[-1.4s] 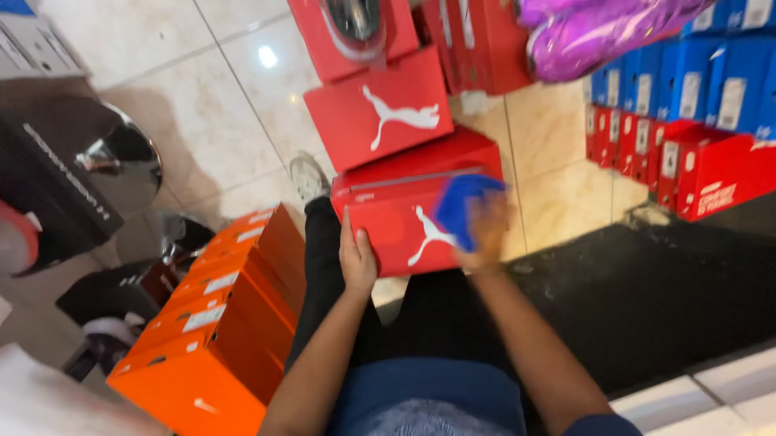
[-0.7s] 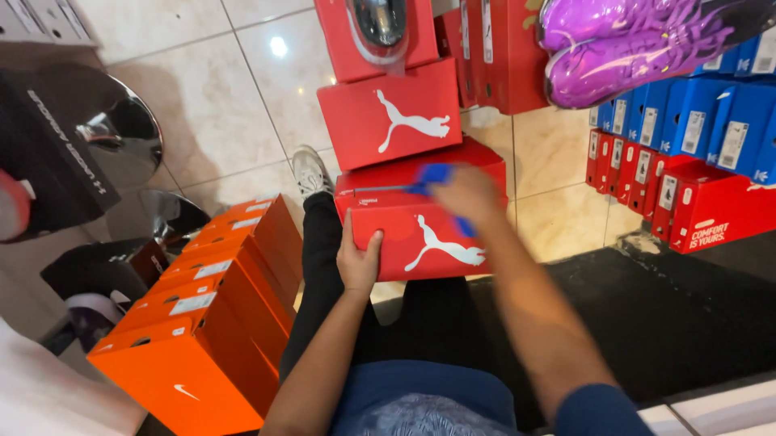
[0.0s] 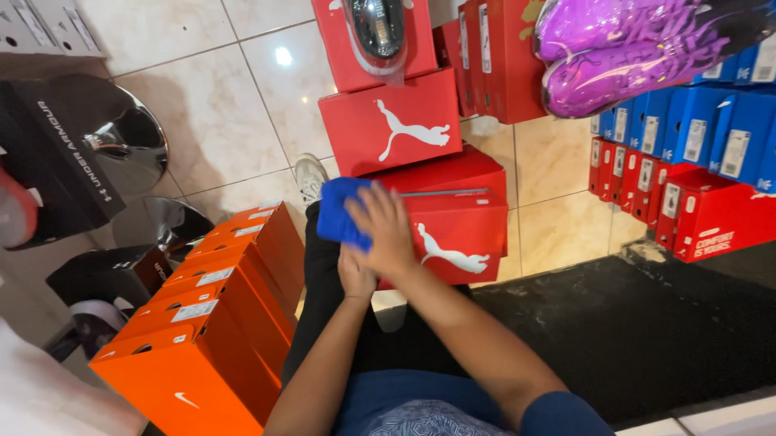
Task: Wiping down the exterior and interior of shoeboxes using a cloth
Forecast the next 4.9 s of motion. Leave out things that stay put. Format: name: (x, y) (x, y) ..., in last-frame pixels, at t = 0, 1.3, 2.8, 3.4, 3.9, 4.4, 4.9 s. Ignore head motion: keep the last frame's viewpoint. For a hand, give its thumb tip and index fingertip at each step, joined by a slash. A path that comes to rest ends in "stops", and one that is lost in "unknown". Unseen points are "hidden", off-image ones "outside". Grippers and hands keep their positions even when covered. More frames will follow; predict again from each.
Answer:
blue cloth: (344, 211) (467, 231) (492, 248) (489, 246) (500, 240) (435, 247) (488, 244)
red Puma shoebox: (430, 236) (425, 224) (426, 220) (489, 215) (486, 222) (480, 197) (496, 207)
left hand: (366, 239)/(353, 219) (367, 239)/(357, 217) (375, 233)/(347, 216) (485, 217)/(466, 182) (473, 219)/(460, 186) (484, 207)/(469, 179) (493, 212)/(484, 180)
right hand: (345, 249)/(345, 199) (450, 259)/(453, 247) (505, 228)/(505, 229) (527, 237)/(510, 226) (519, 234)/(509, 227) (446, 261)/(450, 243) (499, 236)/(493, 237)

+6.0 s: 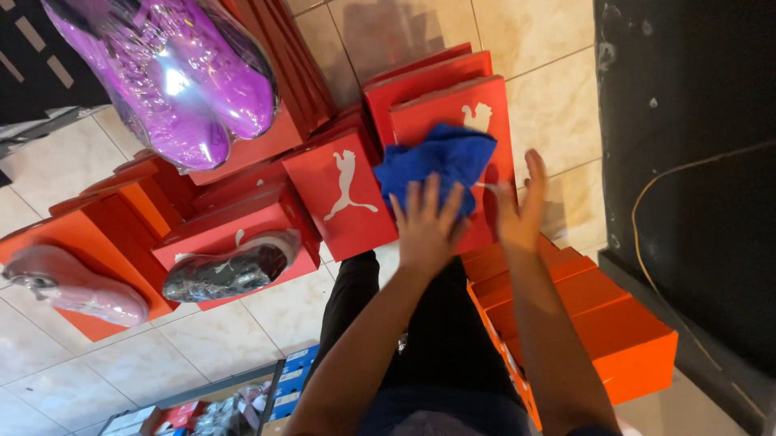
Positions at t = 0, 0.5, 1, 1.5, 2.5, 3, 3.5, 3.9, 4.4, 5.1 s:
blue cloth: (434, 163) (407, 222) (534, 136) (554, 169) (543, 206) (504, 232) (325, 247) (391, 246) (369, 235) (493, 310)
red Puma shoebox: (455, 151) (456, 177) (487, 168) (503, 159) (512, 164) (502, 156) (465, 177) (467, 196) (512, 240) (527, 235)
left hand: (465, 219)/(461, 185) (409, 248)/(414, 236) (584, 192)/(582, 156) (567, 232)/(586, 211) (533, 250)/(553, 243) (501, 276)/(511, 260) (394, 243)/(404, 215) (413, 216)/(381, 215) (388, 203)/(382, 186) (493, 293)/(480, 281)
right hand: (500, 182)/(527, 154) (503, 188)/(520, 153) (587, 245)/(604, 161) (601, 238)/(601, 156) (593, 244)/(582, 168) (536, 270)/(583, 180) (443, 227)/(509, 199) (441, 227)/(525, 213) (484, 238)/(507, 214) (570, 220)/(565, 202)

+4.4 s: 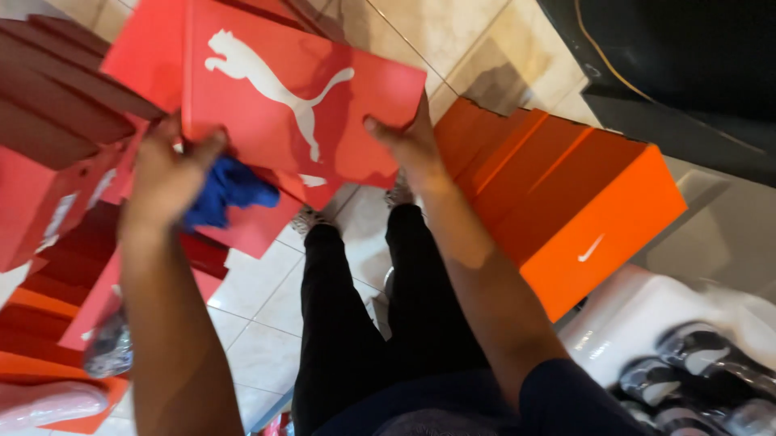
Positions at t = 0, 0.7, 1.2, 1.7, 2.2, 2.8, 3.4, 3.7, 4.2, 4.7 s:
blue cloth: (226, 191) (472, 204) (438, 198) (419, 169) (393, 162) (426, 188) (461, 174) (404, 103) (231, 95) (265, 80)
red Puma shoebox: (301, 99) (457, 93) (454, 99) (460, 76) (431, 79) (470, 62) stops
red Puma shoebox: (261, 218) (261, 218) (261, 218) (261, 218) (261, 218) (261, 218) (261, 218) (261, 218) (261, 218) (256, 119)
left hand: (216, 142)/(207, 127) (463, 185)/(448, 179) (411, 184)/(410, 188) (393, 180)/(391, 185) (384, 182)/(382, 186) (410, 178)/(406, 180) (449, 178)/(459, 159) (356, 161)/(352, 147) (316, 173)/(280, 175) (297, 148)/(282, 161)
right hand: (371, 125)/(389, 81) (518, 50)/(503, 31) (448, 92)/(443, 81) (430, 71)/(427, 67) (412, 80)/(415, 70) (428, 110)/(436, 96) (453, 208)/(471, 182) (404, 160)/(405, 120) (241, 119)/(228, 85) (245, 87)/(265, 63)

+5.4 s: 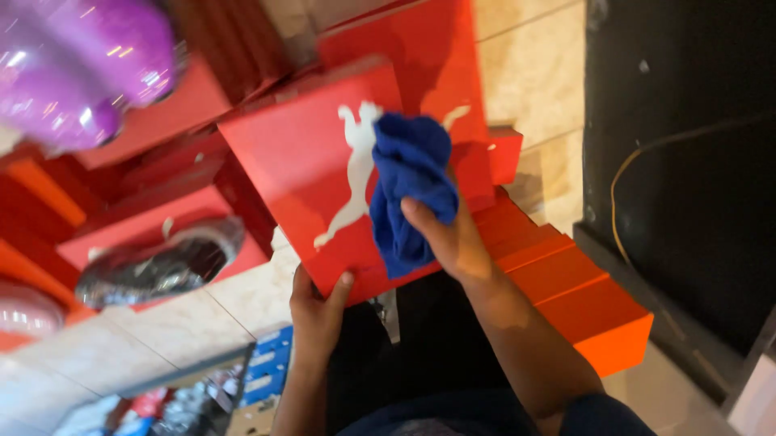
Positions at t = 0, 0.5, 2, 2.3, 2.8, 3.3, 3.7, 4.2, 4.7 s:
blue cloth: (412, 188) (524, 204) (340, 247) (343, 243) (375, 243) (471, 346) (476, 228) (438, 149) (476, 91)
red Puma shoebox: (504, 155) hidden (413, 225) (424, 227) (484, 252) (484, 252) hidden hidden hidden
red Puma shoebox: (339, 182) (396, 133) hidden hidden hidden (411, 200) (417, 146) (435, 166) (427, 162)
left hand: (348, 279)/(328, 259) (355, 230)/(333, 214) (356, 216)/(369, 199) (358, 216)/(371, 199) (383, 272)/(383, 260) (377, 238)/(326, 214) (387, 152)/(351, 98) (370, 164)/(361, 150) (377, 151)/(367, 142)
right hand: (405, 203)/(396, 158) (511, 223)/(552, 207) (337, 237)/(361, 235) (338, 241)/(362, 233) (372, 249)/(381, 244) (493, 370)/(490, 347) (505, 227)/(516, 202) (420, 180)/(409, 158) (451, 109)/(485, 51)

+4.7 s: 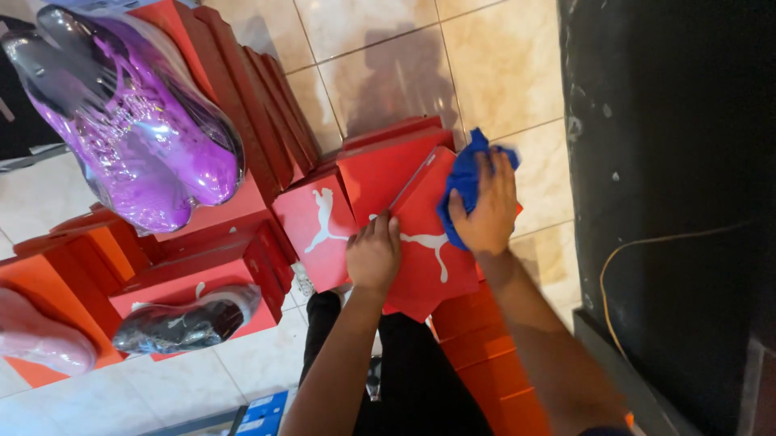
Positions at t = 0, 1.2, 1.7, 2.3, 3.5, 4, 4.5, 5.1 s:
blue cloth: (470, 182) (421, 246) (448, 229) (484, 190) (476, 253) (457, 322) (358, 310) (405, 308)
red Puma shoebox: (434, 230) (439, 234) (440, 229) (443, 230) (441, 231) (418, 226) (387, 234) (397, 221)
left hand: (394, 221)/(387, 213) (397, 216)/(397, 205) (400, 214)/(400, 204) (398, 220)/(400, 199) (398, 222)/(392, 207) (384, 282)/(378, 248) (340, 295)/(338, 291) (389, 292)/(389, 284)
right hand: (452, 193)/(476, 155) (412, 289)/(409, 251) (425, 254)/(441, 217) (449, 214)/(483, 173) (479, 237)/(490, 240) (453, 346)/(468, 310) (417, 217)/(447, 171) (414, 208)/(442, 166)

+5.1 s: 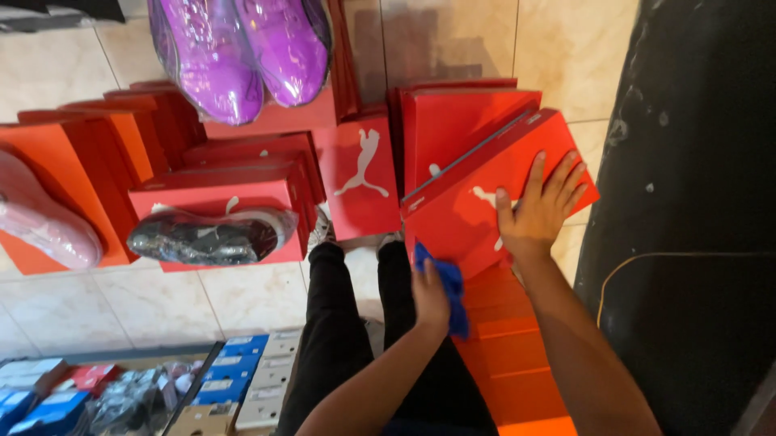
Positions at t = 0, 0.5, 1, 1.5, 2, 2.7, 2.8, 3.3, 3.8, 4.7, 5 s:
blue cloth: (444, 286) (494, 162) (507, 155) (412, 216) (537, 264) (573, 259) (573, 262) (550, 256) (545, 253) (504, 345) (370, 352)
red Puma shoebox: (497, 196) (514, 208) (520, 207) (513, 210) (579, 229) (543, 253) (535, 255) (499, 256) (513, 251) (511, 255) (531, 236)
left hand: (434, 266)/(430, 259) (512, 130)/(498, 137) (528, 137)/(508, 137) (430, 202)/(424, 203) (540, 262)/(546, 219) (592, 301)/(618, 263) (596, 300)/(618, 267) (565, 291)/(593, 258) (557, 288)/(588, 260) (485, 364)/(518, 354) (363, 354)/(386, 332)
right hand: (496, 188)/(540, 153) (490, 200)/(532, 165) (483, 202)/(528, 169) (480, 202)/(521, 168) (638, 321)/(633, 247) (569, 352)/(609, 293) (563, 354)/(598, 290) (543, 348)/(564, 295) (548, 347)/(565, 295) (557, 363)/(582, 309) (460, 256)/(525, 223)

